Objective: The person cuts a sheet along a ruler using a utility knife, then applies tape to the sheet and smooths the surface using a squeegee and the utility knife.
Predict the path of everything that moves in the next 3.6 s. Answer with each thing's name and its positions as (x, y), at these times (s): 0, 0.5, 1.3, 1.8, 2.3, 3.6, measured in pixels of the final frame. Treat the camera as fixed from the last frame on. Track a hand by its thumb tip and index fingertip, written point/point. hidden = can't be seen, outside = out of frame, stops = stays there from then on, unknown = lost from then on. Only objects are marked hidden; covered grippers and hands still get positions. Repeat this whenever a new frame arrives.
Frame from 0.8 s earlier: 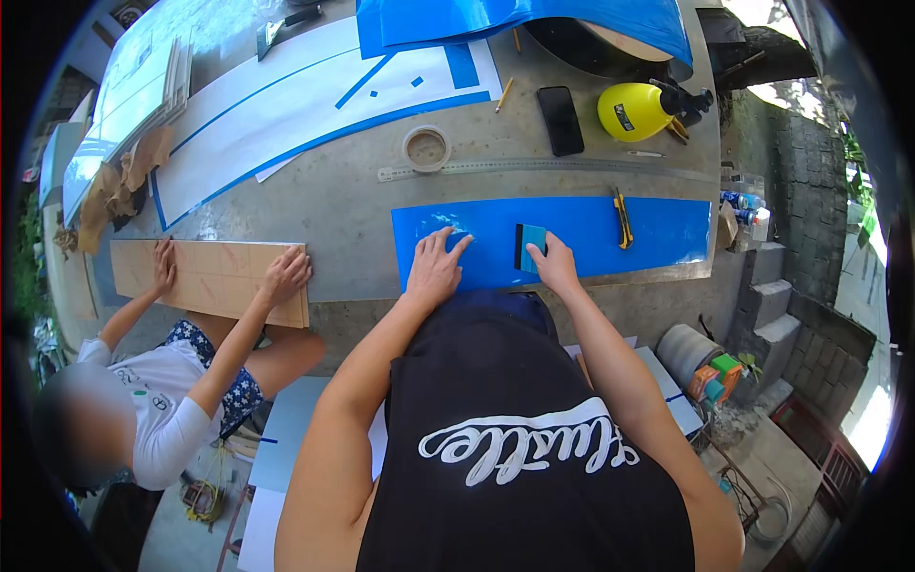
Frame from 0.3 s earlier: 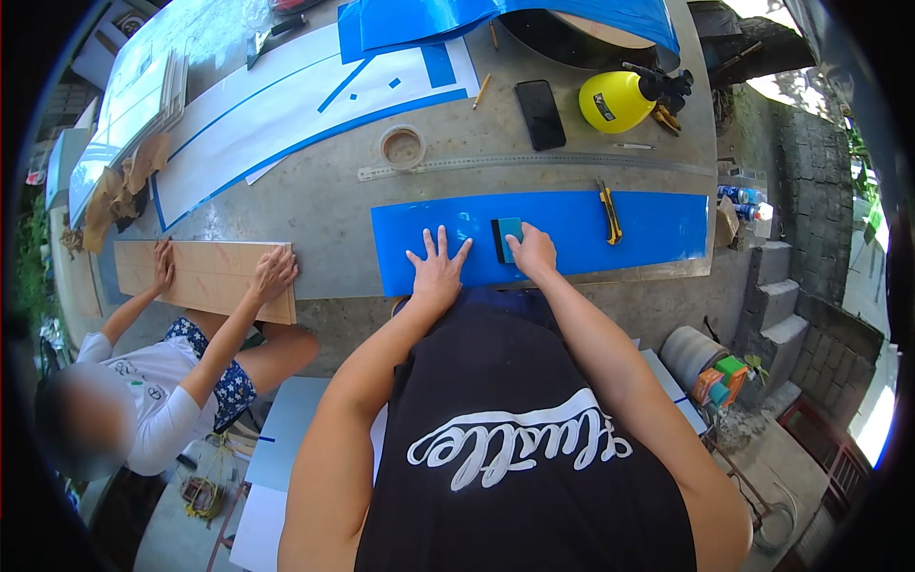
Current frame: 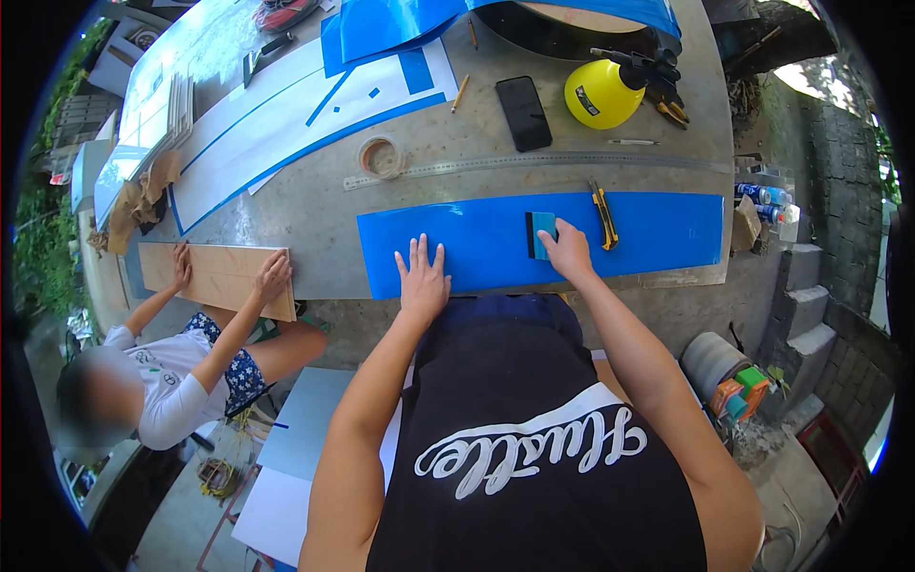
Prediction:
teal squeegee with black edge: (542, 236) (613, 167) (635, 139) stops
yellow and black utility knife: (605, 217) (605, 217) (601, 207) (613, 168) stops
left hand: (448, 282)/(445, 244) (443, 321)/(433, 310) (707, 422)/(722, 423) (787, 459)/(789, 458) (445, 326)/(442, 323) (414, 339)/(413, 338)
right hand: (541, 232)/(554, 235) (611, 164)/(609, 169) (585, 223)/(605, 207) (611, 178)/(610, 158) (611, 205)/(614, 187) (588, 312)/(592, 306)

